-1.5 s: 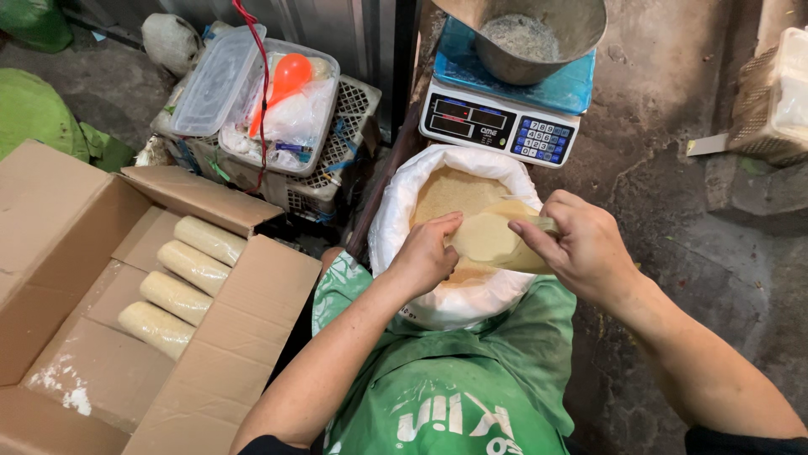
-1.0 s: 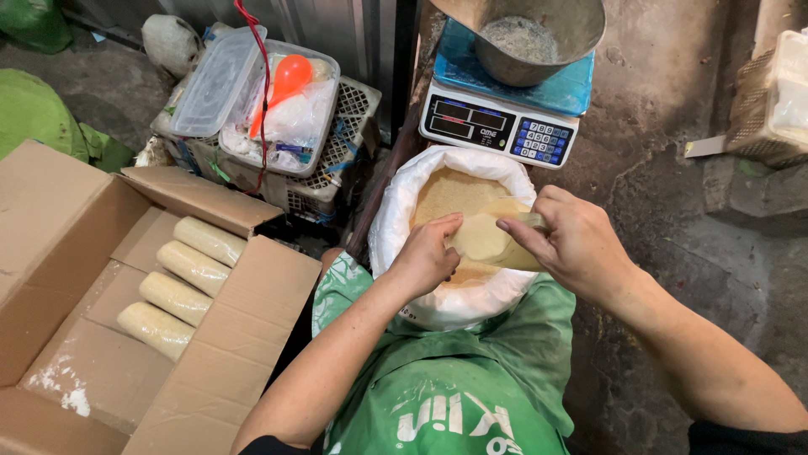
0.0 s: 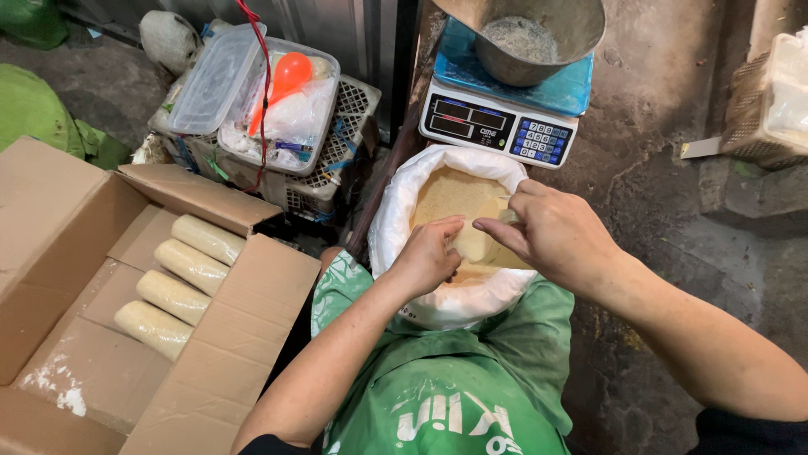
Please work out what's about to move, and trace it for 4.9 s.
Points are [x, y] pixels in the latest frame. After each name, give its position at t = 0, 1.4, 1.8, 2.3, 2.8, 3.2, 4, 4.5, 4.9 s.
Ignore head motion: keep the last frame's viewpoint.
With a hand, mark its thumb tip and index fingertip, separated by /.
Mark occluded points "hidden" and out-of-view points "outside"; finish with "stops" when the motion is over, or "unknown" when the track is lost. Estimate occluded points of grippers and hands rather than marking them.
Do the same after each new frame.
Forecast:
yellow plastic scoop: [490, 235] [476, 238] [498, 211] [490, 217] [436, 219] stops
clear plastic bag of sugar: [457, 252] [454, 248] [453, 243] [453, 240] [453, 242] [458, 246] [464, 238] stops
left hand: [456, 256]/[465, 225] [461, 255]/[467, 231] [453, 248]/[464, 229] [442, 246]/[455, 217] [438, 238]/[454, 221] [446, 235]/[461, 225] [435, 213]/[439, 200] [433, 241]/[461, 248] [433, 229]/[445, 227]
right hand: [482, 229]/[525, 231] [458, 252]/[497, 237] [486, 253]/[522, 249] [521, 215]/[524, 222] [464, 261]/[466, 253] [473, 267]/[475, 262] [476, 253]/[475, 248] [503, 242]/[500, 234] [533, 224]/[530, 230]

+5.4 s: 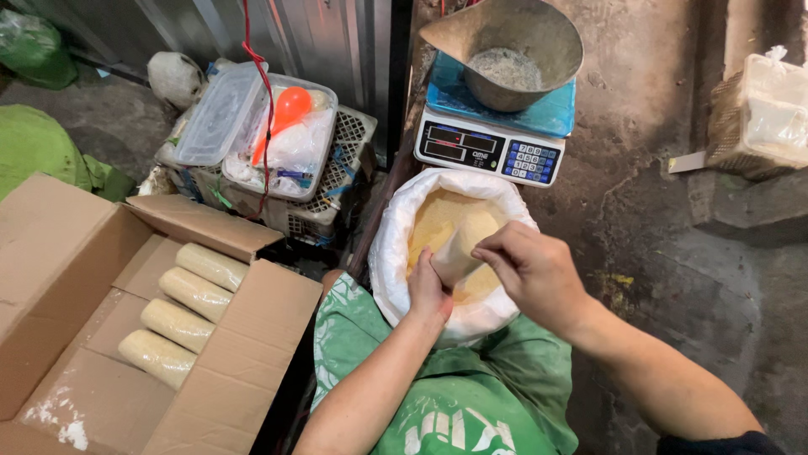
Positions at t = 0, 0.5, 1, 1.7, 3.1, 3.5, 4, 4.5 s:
clear plastic bag of sugar: [465, 246] [495, 222] [548, 79] [535, 45] [537, 46] [530, 48] [534, 24] [374, 268]
left hand: [425, 248]/[436, 248] [510, 268]/[479, 215] [477, 263]/[468, 245] [474, 263]/[466, 243] [469, 253]/[457, 235] [471, 246]/[465, 247] [457, 257]/[432, 214] [354, 306]/[331, 251]
right hand: [478, 252]/[481, 245] [508, 219]/[511, 214] outside/[595, 4] [547, 55]/[554, 43] [518, 151]/[547, 108] [537, 65]/[542, 60] [553, 13]/[562, 13] [395, 260]/[407, 249]

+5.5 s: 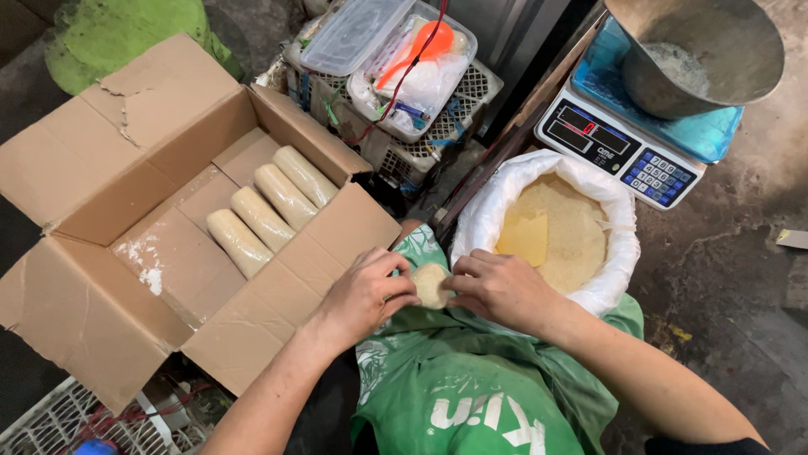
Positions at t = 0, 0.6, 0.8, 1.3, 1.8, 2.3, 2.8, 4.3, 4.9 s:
clear plastic bag of sugar: [431, 286] [430, 287] [435, 288] [437, 285] [434, 285] [435, 293] hidden [442, 275] [443, 302]
left hand: [416, 305]/[410, 294] [432, 327]/[421, 247] [430, 298]/[435, 285] [433, 299]/[432, 275] [426, 291]/[430, 286] [432, 286]/[447, 275] [449, 283]/[447, 266] [464, 290]/[446, 251] [456, 327]/[464, 280]
right hand: [454, 301]/[453, 288] [451, 311]/[454, 300] [451, 309]/[453, 297] [446, 293]/[443, 282] [440, 298]/[439, 269] [437, 293]/[427, 280] [440, 287]/[428, 272] [453, 280]/[450, 275] [457, 310]/[455, 306]

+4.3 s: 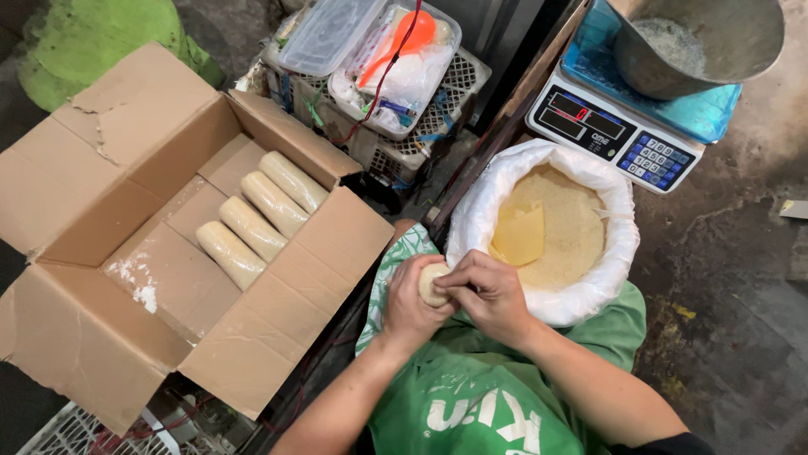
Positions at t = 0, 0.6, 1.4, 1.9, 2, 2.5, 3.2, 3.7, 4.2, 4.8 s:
clear plastic bag of sugar: [434, 284] [436, 312] [441, 288] [426, 266] [426, 267] [417, 274] [425, 262] [423, 261] [433, 282] [423, 282]
purple lighter: [394, 107] [394, 107] [394, 107] [394, 107] [394, 107] [394, 107] [394, 105] [414, 104] hidden hidden
left hand: [459, 296]/[438, 258] [452, 336]/[458, 286] [437, 279]/[441, 273] [362, 238]/[374, 231] [358, 236]/[368, 228] [369, 242]/[377, 232] [422, 253]/[424, 254] [423, 255]/[422, 257] [437, 278]/[441, 268] [445, 294]/[437, 278]
right hand: [446, 287]/[442, 283] [451, 320]/[449, 316] [449, 273]/[449, 265] [449, 292]/[468, 262] [460, 285]/[471, 263] [452, 266]/[431, 298] [410, 124]/[415, 105] [434, 108]/[438, 101] [455, 285]/[432, 264] [445, 291]/[444, 282]

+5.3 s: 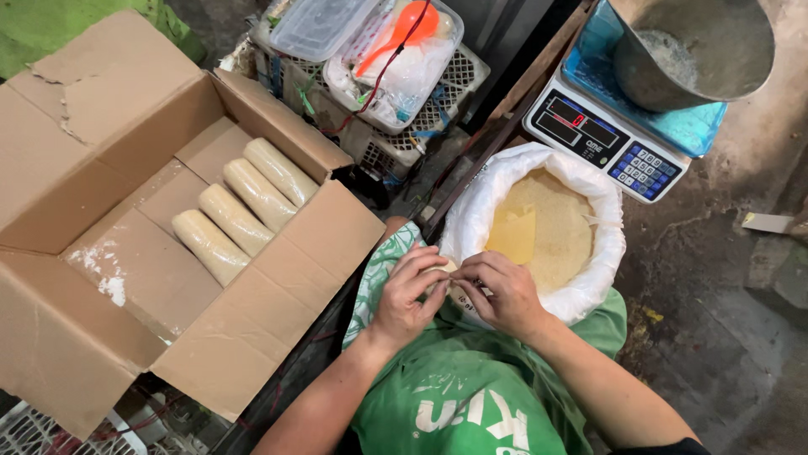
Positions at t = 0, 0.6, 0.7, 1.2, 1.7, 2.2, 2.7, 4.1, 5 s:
clear plastic bag of sugar: [442, 272] [444, 268] [443, 268] [442, 266] [443, 265] [443, 266] [443, 266] [435, 267] [377, 264]
purple lighter: hidden [486, 270] [482, 273] [475, 277] [475, 276] [474, 276] [475, 276] [468, 273] [443, 255]
left hand: [446, 283]/[446, 274] [448, 278]/[449, 270] [448, 278]/[449, 270] [450, 276]/[449, 269] [450, 275]/[449, 267] [450, 277]/[449, 268] [451, 275]/[449, 268] [444, 273]/[427, 236] [403, 273]/[378, 248]
right hand: [459, 283]/[459, 276] [490, 278]/[474, 260] [487, 274]/[470, 265] [481, 276]/[475, 278] [482, 274]/[477, 278] [482, 270]/[477, 274] [481, 274]/[477, 277] [478, 266]/[486, 272] [465, 246]/[439, 249]

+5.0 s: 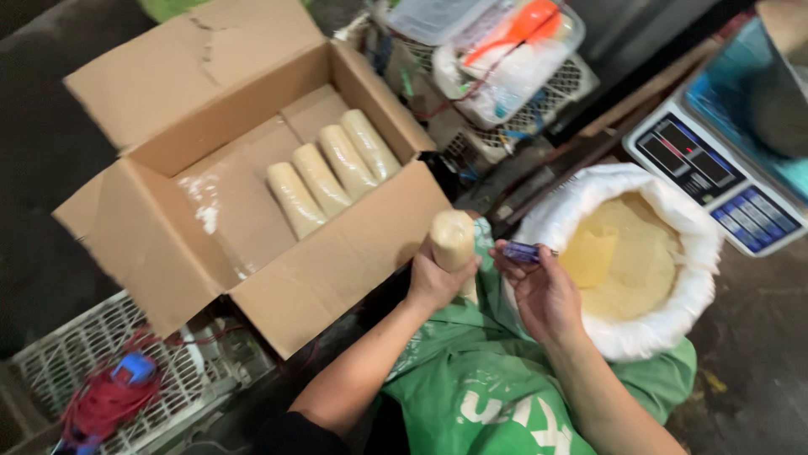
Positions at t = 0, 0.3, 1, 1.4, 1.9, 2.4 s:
clear plastic bag of sugar: [453, 246] [304, 186] [265, 212] [265, 218] stops
purple lighter: [524, 253] [471, 226] [477, 173] [509, 87] [491, 94] [491, 94]
left hand: [477, 261]/[456, 233] [308, 170]/[282, 180] [275, 197]/[235, 191] [394, 181]/[379, 164] [442, 181]/[434, 163] [627, 247]/[660, 209]
right hand: [547, 249]/[518, 247] [492, 220]/[480, 222] [497, 168]/[500, 165] [509, 93]/[517, 81] [498, 96]/[512, 70] [650, 215]/[653, 182]

